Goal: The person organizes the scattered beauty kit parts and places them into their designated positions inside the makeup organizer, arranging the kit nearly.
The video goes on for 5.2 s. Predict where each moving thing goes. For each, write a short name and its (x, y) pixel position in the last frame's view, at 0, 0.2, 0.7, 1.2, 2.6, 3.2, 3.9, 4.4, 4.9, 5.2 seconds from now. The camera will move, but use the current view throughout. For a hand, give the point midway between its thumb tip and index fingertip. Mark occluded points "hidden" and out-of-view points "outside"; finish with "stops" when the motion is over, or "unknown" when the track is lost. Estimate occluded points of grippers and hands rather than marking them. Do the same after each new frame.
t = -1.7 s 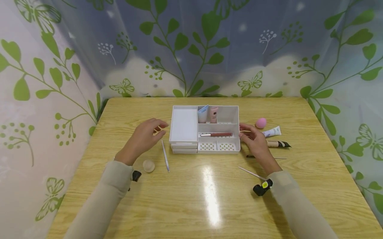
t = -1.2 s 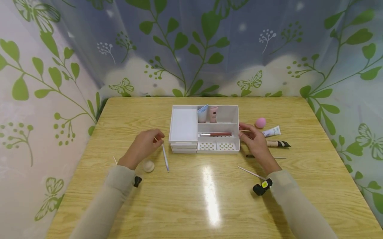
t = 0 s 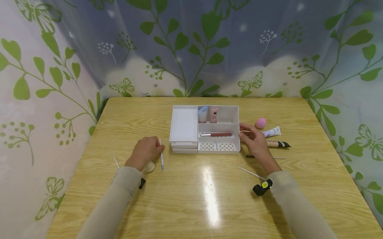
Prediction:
white and lilac cosmetic pencil: (162, 155) (161, 155) (162, 154) (160, 153) (163, 128) (171, 125) (173, 122) (174, 123) (178, 124) (178, 124)
left hand: (162, 148) (161, 149) (162, 147) (162, 146) (170, 117) (177, 113) stops

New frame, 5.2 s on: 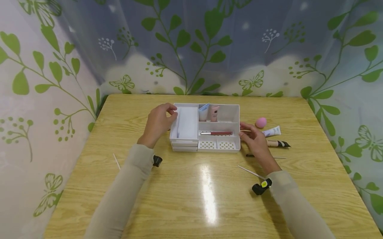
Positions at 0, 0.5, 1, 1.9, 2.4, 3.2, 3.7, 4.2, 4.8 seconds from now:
thin white makeup brush: (118, 165) (118, 165) (118, 165) (118, 165) (118, 165) (126, 172) (126, 163) (125, 161) (128, 148)
left hand: (177, 112) (172, 117) (159, 122) (130, 140) (120, 154) (123, 155) (129, 145) (130, 156) (131, 148)

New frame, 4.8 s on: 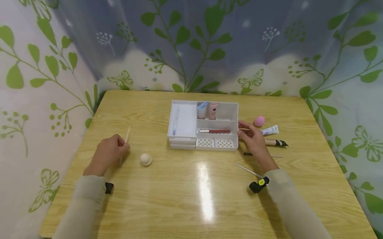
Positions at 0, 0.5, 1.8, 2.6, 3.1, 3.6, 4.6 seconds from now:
thin white makeup brush: (125, 145) (135, 131) (173, 117) (183, 118) (185, 120) stops
left hand: (128, 145) (140, 129) (177, 116) (186, 116) (185, 115) (182, 114) (168, 120)

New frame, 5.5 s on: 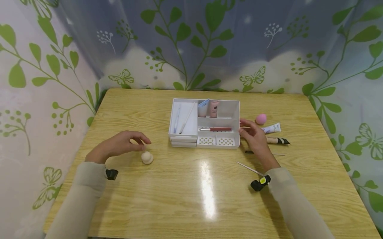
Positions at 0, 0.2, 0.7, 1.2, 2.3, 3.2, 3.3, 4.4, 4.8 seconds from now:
beige makeup sponge: (147, 157) (147, 157) (147, 157) (149, 153) (164, 136) (182, 131) (185, 130) (211, 132) (212, 134)
left hand: (150, 144) (150, 148) (151, 153) (153, 149) (167, 132) (184, 128) (187, 128) (212, 129) (214, 131)

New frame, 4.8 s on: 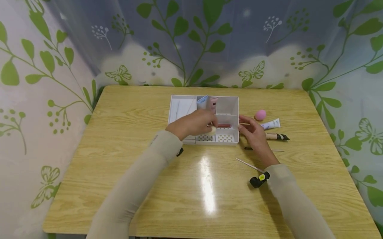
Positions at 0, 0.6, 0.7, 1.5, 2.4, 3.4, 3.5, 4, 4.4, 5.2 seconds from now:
left hand: (213, 128) (210, 132) (208, 133) (208, 128) (187, 111) (177, 99) stops
right hand: (237, 121) (237, 121) (237, 121) (236, 121) (236, 121) (236, 121) (236, 121) (236, 121) (236, 120) (249, 125)

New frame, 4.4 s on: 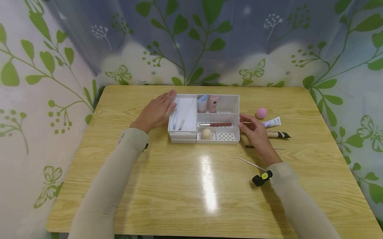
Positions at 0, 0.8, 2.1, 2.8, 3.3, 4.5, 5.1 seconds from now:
thin cream-handled brush with dark tip: (264, 147) (264, 147) (264, 148) (261, 145) (258, 144) (253, 131) (247, 127)
right hand: (237, 119) (250, 124) (263, 145) (261, 144) (259, 140) (253, 123) (245, 116)

